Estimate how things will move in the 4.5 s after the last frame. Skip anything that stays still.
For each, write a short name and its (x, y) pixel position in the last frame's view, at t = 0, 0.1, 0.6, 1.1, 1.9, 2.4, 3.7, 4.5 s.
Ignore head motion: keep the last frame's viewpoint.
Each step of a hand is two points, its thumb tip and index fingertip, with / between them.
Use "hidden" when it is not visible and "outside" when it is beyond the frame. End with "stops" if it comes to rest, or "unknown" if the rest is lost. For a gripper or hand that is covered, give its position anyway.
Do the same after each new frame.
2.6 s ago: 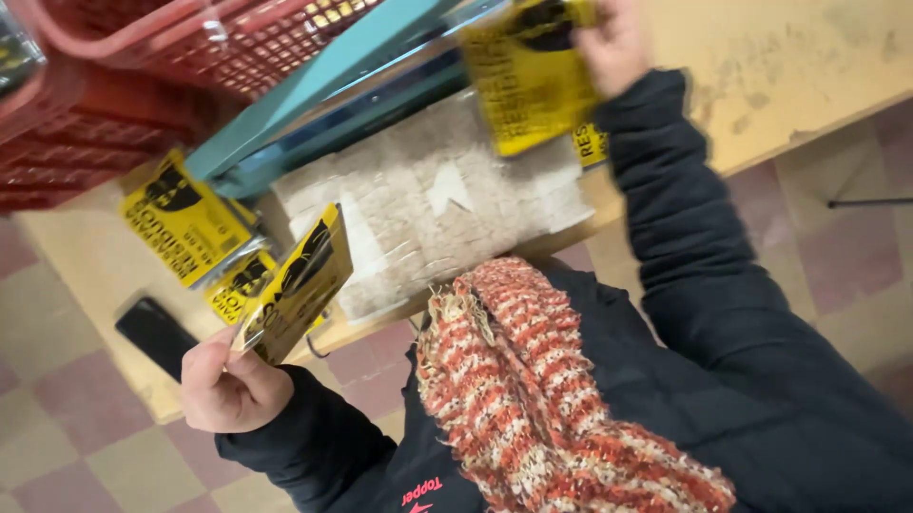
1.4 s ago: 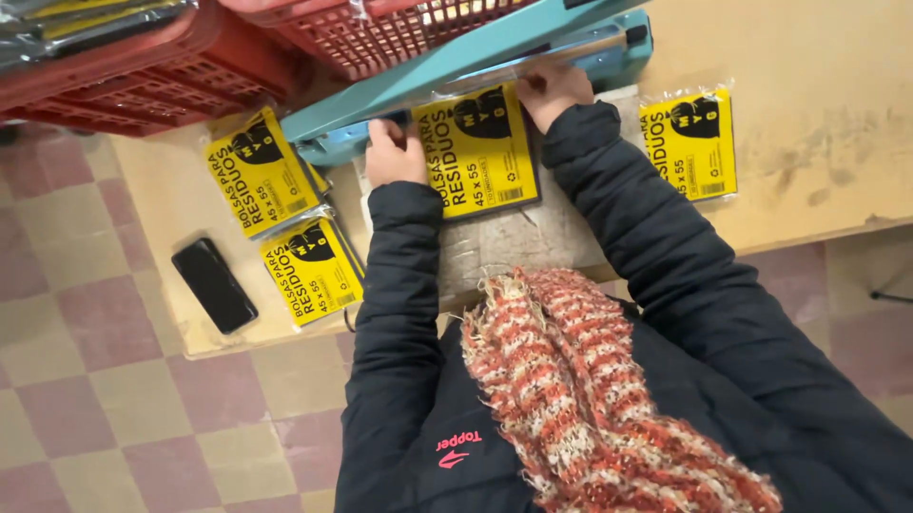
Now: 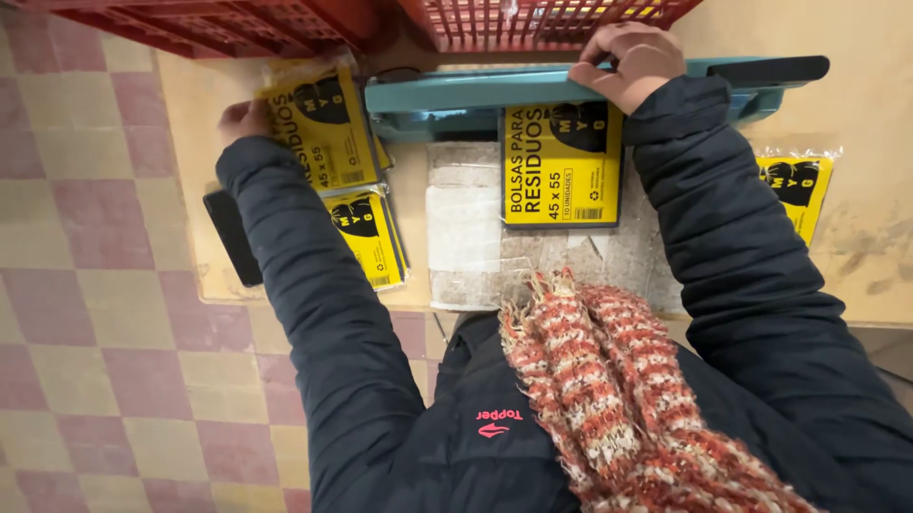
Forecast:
teal heat sealer: (571, 91) (574, 89) (596, 114) (674, 86) (674, 86) (674, 86) (565, 85) (568, 77)
yellow trash bag pack: (561, 164) (561, 164) (561, 164) (559, 155) (696, 187) (783, 203) stops
yellow trash bag pack: (322, 128) (315, 129) (341, 156) (473, 257) (574, 239) (552, 191) (557, 154) (557, 154)
yellow trash bag pack: hidden hidden (400, 138) (400, 138) (400, 138) (400, 138) (400, 138) (318, 119)
left hand: (259, 97)/(254, 104) (254, 104)/(251, 108) (273, 167)/(270, 163) (369, 249)/(366, 251) (479, 218)/(482, 212) (481, 153)/(479, 149) (426, 126)/(410, 137) (259, 94)/(252, 103)
right hand: (571, 70)/(591, 58) (572, 70)/(591, 60) (576, 79)/(587, 70) (592, 144)/(620, 123) (735, 174)/(747, 158) (594, 151)/(592, 148) (573, 65)/(587, 53) (580, 62)/(594, 52)

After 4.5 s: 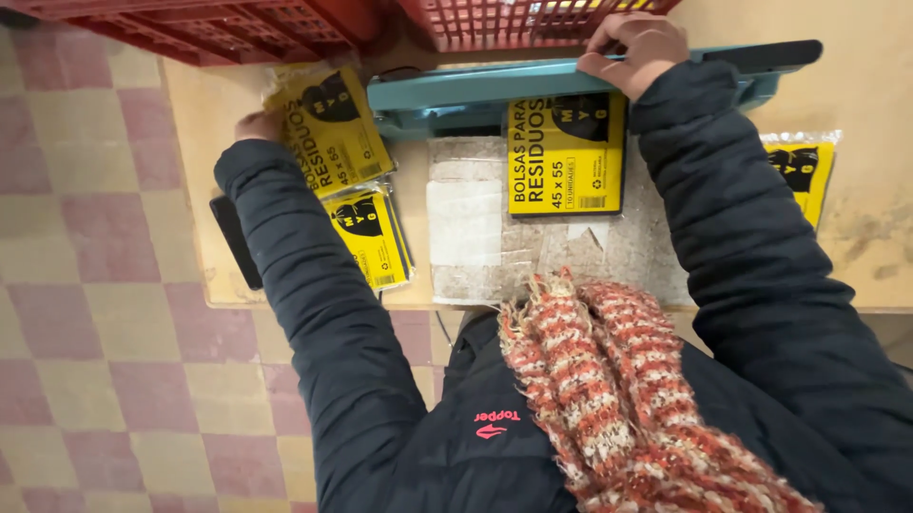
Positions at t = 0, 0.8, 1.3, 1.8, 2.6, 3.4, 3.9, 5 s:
teal heat sealer: (571, 81) (606, 107) (606, 107) (606, 107) (606, 107) (548, 94) (559, 83) (573, 115)
yellow trash bag pack: (566, 154) (559, 149) (702, 166) (715, 182) (779, 200) stops
yellow trash bag pack: (331, 131) (354, 254) (535, 281) (605, 282) (544, 170) (755, 220) stops
yellow trash bag pack: hidden (345, 149) (345, 149) (345, 149) (345, 149) (345, 149) (325, 131) (393, 286)
left hand: (275, 110)/(269, 119) (212, 223)/(210, 223) (354, 289)/(340, 281) (443, 271)/(434, 264) (481, 125)/(464, 136) (439, 129)/(426, 148) (280, 106)/(271, 114) (304, 275)/(293, 271)
right hand: (584, 61)/(598, 49) (605, 125)/(617, 122) (764, 148)/(768, 135) (733, 176)/(766, 154) (594, 103)/(601, 103) (547, 70)/(555, 60) (555, 65)/(567, 55) (588, 98)/(590, 94)

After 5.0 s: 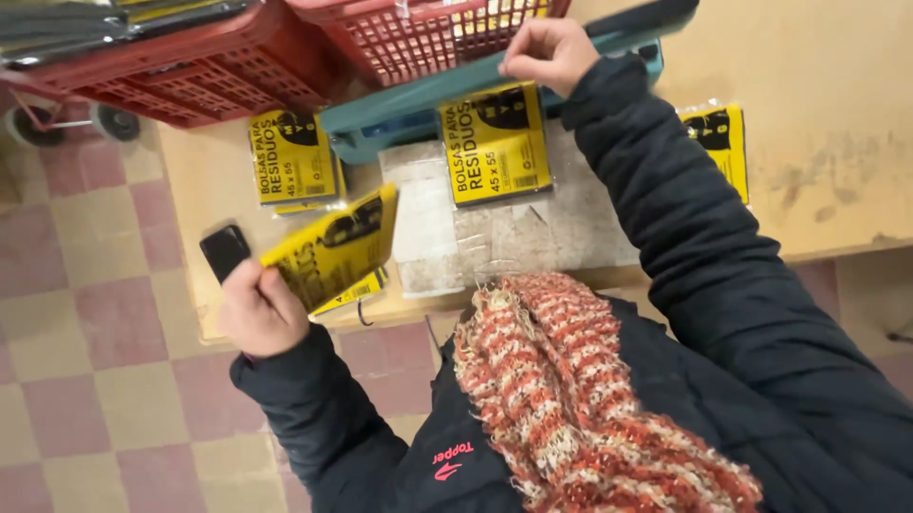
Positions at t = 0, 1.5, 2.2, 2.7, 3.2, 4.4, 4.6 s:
teal heat sealer: (496, 88) (457, 102) (458, 110) (464, 106) (462, 102) (445, 109) (445, 109)
yellow trash bag pack: (331, 249) (489, 179) (489, 168) (488, 164) (488, 164) (480, 158) (467, 160)
yellow trash bag pack: (294, 155) (294, 155) (294, 155) (294, 155) (280, 175) (305, 275) (333, 265)
left hand: (267, 267)/(258, 265) (427, 159)/(427, 161) (432, 141)/(419, 153) (297, 159)/(293, 178) (245, 158)/(237, 166) (255, 297)/(250, 297) (283, 288)/(277, 286)
right hand: (509, 72)/(511, 69) (524, 148)/(525, 140) (456, 88)/(470, 70) (470, 86)/(481, 71) (473, 87)/(483, 75) (506, 125)/(523, 110) (500, 140)/(515, 124)

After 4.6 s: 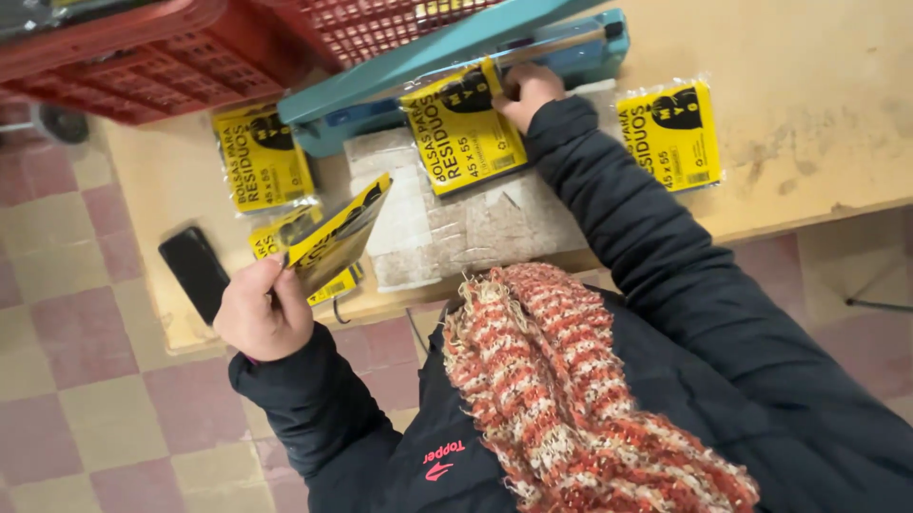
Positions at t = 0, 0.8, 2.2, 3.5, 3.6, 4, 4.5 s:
teal heat sealer: (454, 66) (454, 66) (439, 33) (433, 26) (439, 28) (441, 5) (441, 5)
yellow trash bag pack: (464, 125) (668, 127) (676, 79) stops
yellow trash bag pack: (337, 235) (447, 210) (469, 106) (466, 105) (466, 105) (459, 99) (628, 65)
yellow trash bag pack: (264, 157) (264, 157) (264, 157) (234, 132) (225, 116) (244, 199) (359, 174)
left hand: (278, 264)/(272, 261) (381, 218)/(375, 210) (409, 90)/(399, 98) (188, 123)/(182, 122) (171, 122)/(167, 119) (184, 210)/(179, 206) (291, 199)/(285, 198)
right hand: (498, 103)/(513, 85) (617, 139)/(629, 103) (457, 15)/(466, 1) (456, 17)/(469, 3) (460, 13)/(471, 0) (488, 65)/(505, 45) (675, 43)/(676, 13)

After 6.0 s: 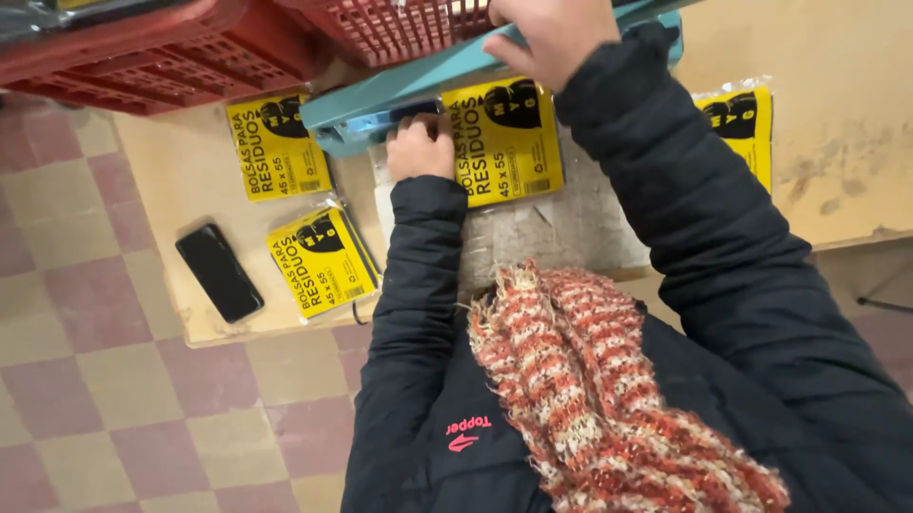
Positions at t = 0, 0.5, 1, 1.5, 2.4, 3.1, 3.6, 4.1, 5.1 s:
teal heat sealer: (485, 74) (489, 81) (497, 76) (503, 82) (486, 73) (486, 73) (486, 73) (486, 73) (497, 50)
yellow trash bag pack: (502, 143) (509, 149) (509, 149) (509, 149) (502, 133) (723, 140) stops
yellow trash bag pack: (278, 145) (278, 145) (285, 146) (225, 141) (354, 235) (512, 227) (499, 164) (505, 135) (510, 129)
yellow trash bag pack: (322, 261) (322, 261) (322, 261) (322, 261) (322, 261) (322, 261) (322, 261) (322, 261) (310, 245)
left hand: (444, 121)/(436, 126) (374, 136)/(375, 156) (262, 145)/(231, 151) (204, 151)/(187, 141) (280, 254)/(271, 250) (434, 231)/(428, 220) (436, 143)/(431, 140) (445, 103)/(429, 108) (272, 239)/(246, 247)
right hand: (498, 56)/(515, 40) (506, 65)/(517, 50) (512, 55)/(523, 44) (509, 55)/(523, 41) (544, 114)/(559, 96) (609, 212)/(606, 164) (556, 102)/(556, 105) (513, 61)/(525, 57) (517, 35)/(527, 23)

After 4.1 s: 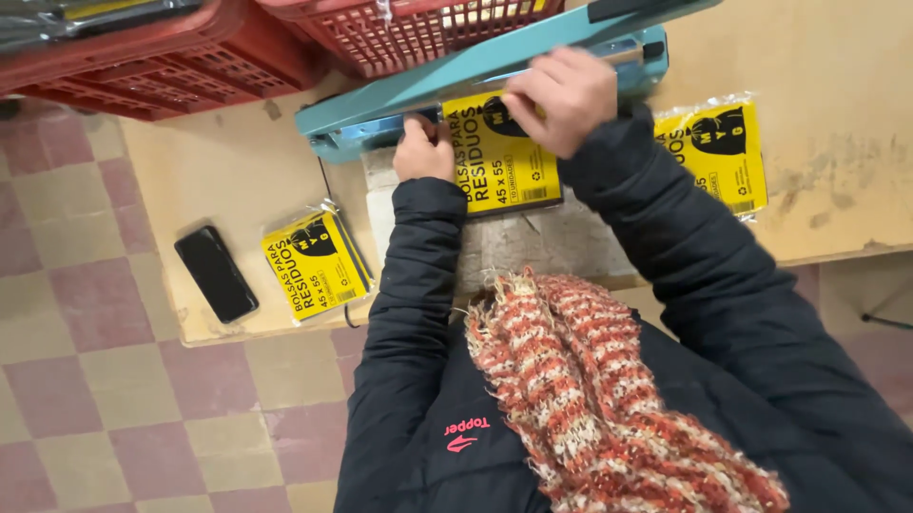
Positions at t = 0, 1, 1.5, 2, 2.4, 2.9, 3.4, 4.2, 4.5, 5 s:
teal heat sealer: (482, 78) (494, 72) (480, 83) (489, 79) (502, 97) (502, 97) (502, 97) (469, 71) (455, 64) (459, 39)
yellow trash bag pack: (502, 152) (507, 148) (507, 148) (507, 148) (493, 142) (668, 164) (705, 151) stops
yellow trash bag pack: (315, 264) (309, 259) (306, 261) (272, 238) (350, 235) (463, 231) (481, 180) (482, 144) (478, 135) (482, 115)
left hand: (444, 121)/(428, 125) (271, 252)/(246, 260) (258, 258)/(255, 261) (244, 261)/(238, 260) (295, 258)/(288, 259) (388, 242)/(381, 238) (420, 154)/(414, 157) (427, 127)/(415, 131) (432, 127)/(416, 133) (446, 125)/(421, 131)
right hand: (509, 83)/(521, 80) (515, 56)/(524, 45) (497, 63)/(513, 49) (517, 87)/(528, 80) (531, 124)/(548, 107) (712, 138)/(733, 123) (527, 120)/(528, 124) (472, 59)/(484, 38) (477, 62)/(486, 46) (485, 48)/(494, 33)

